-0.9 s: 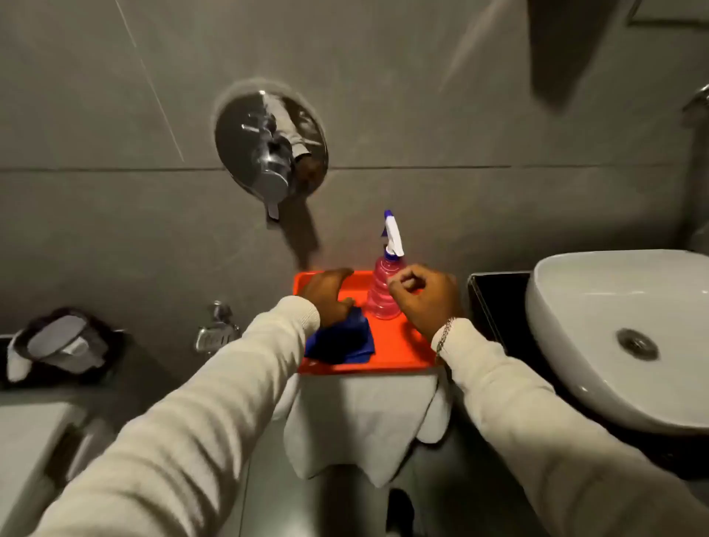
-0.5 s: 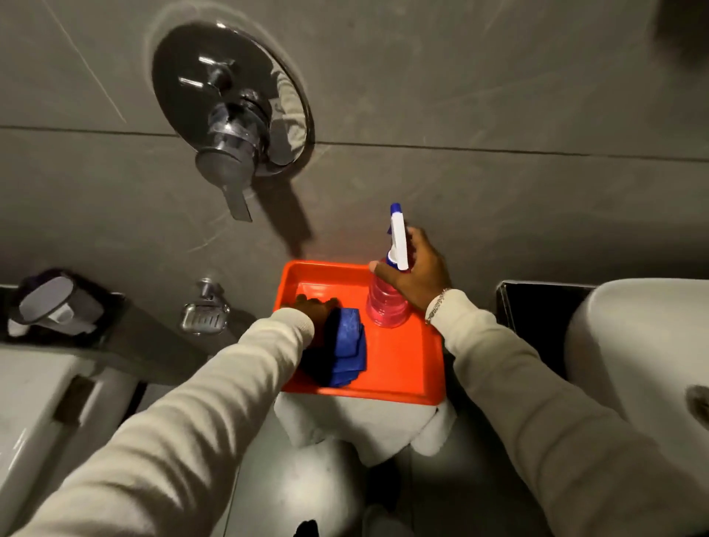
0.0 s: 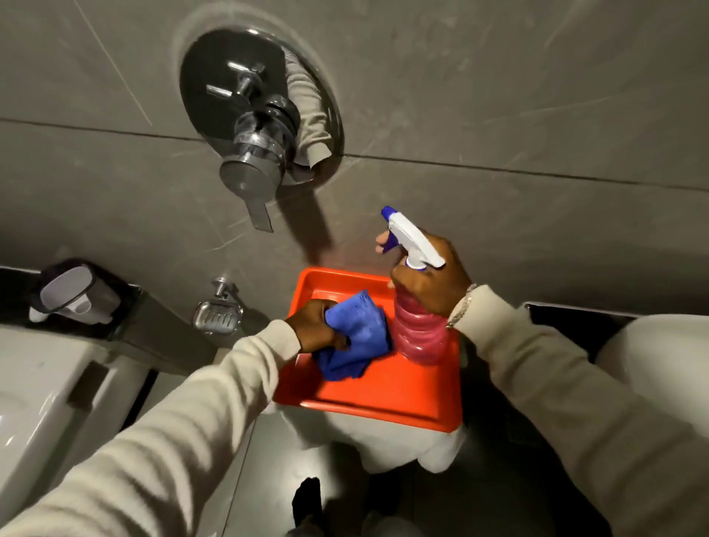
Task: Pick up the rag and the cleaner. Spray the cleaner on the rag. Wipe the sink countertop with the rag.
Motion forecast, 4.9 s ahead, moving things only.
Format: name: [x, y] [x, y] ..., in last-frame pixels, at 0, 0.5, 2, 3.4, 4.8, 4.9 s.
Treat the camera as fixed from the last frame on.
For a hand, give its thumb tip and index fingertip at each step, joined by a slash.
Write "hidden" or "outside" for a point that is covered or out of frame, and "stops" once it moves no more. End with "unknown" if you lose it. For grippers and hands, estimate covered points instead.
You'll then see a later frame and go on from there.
blue rag: [354, 334] [334, 336] [324, 361] outside outside outside
pink spray bottle: [418, 297] [456, 380] [398, 308] [578, 461] stops
left hand: [349, 350]/[347, 329] [333, 352]/[340, 304] [315, 380]/[330, 330] outside outside outside
right hand: [396, 272]/[380, 239] [373, 349]/[363, 309] [391, 278]/[399, 261] outside outside outside

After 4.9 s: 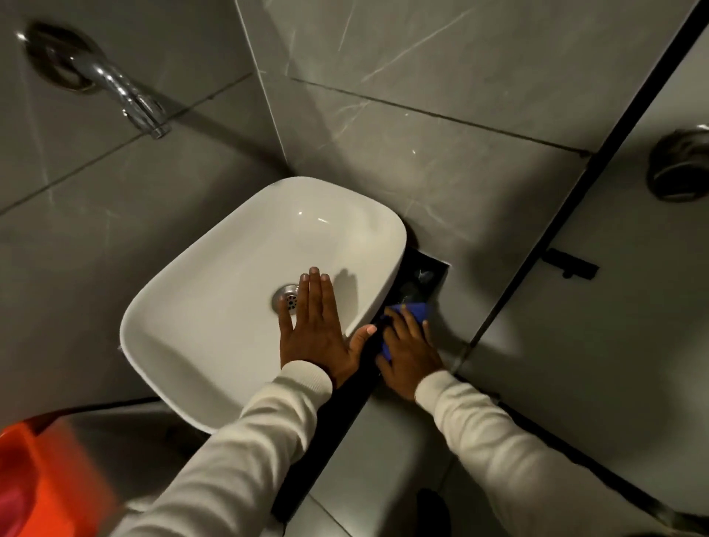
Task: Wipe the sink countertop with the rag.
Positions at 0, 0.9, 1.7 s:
blue rag: [404, 328] [428, 273] [304, 458]
left hand: [366, 324]/[320, 275] [364, 320]/[307, 283] [208, 465]/[158, 441]
right hand: [378, 353]/[379, 323] [404, 287]/[409, 268] [283, 487]/[303, 447]

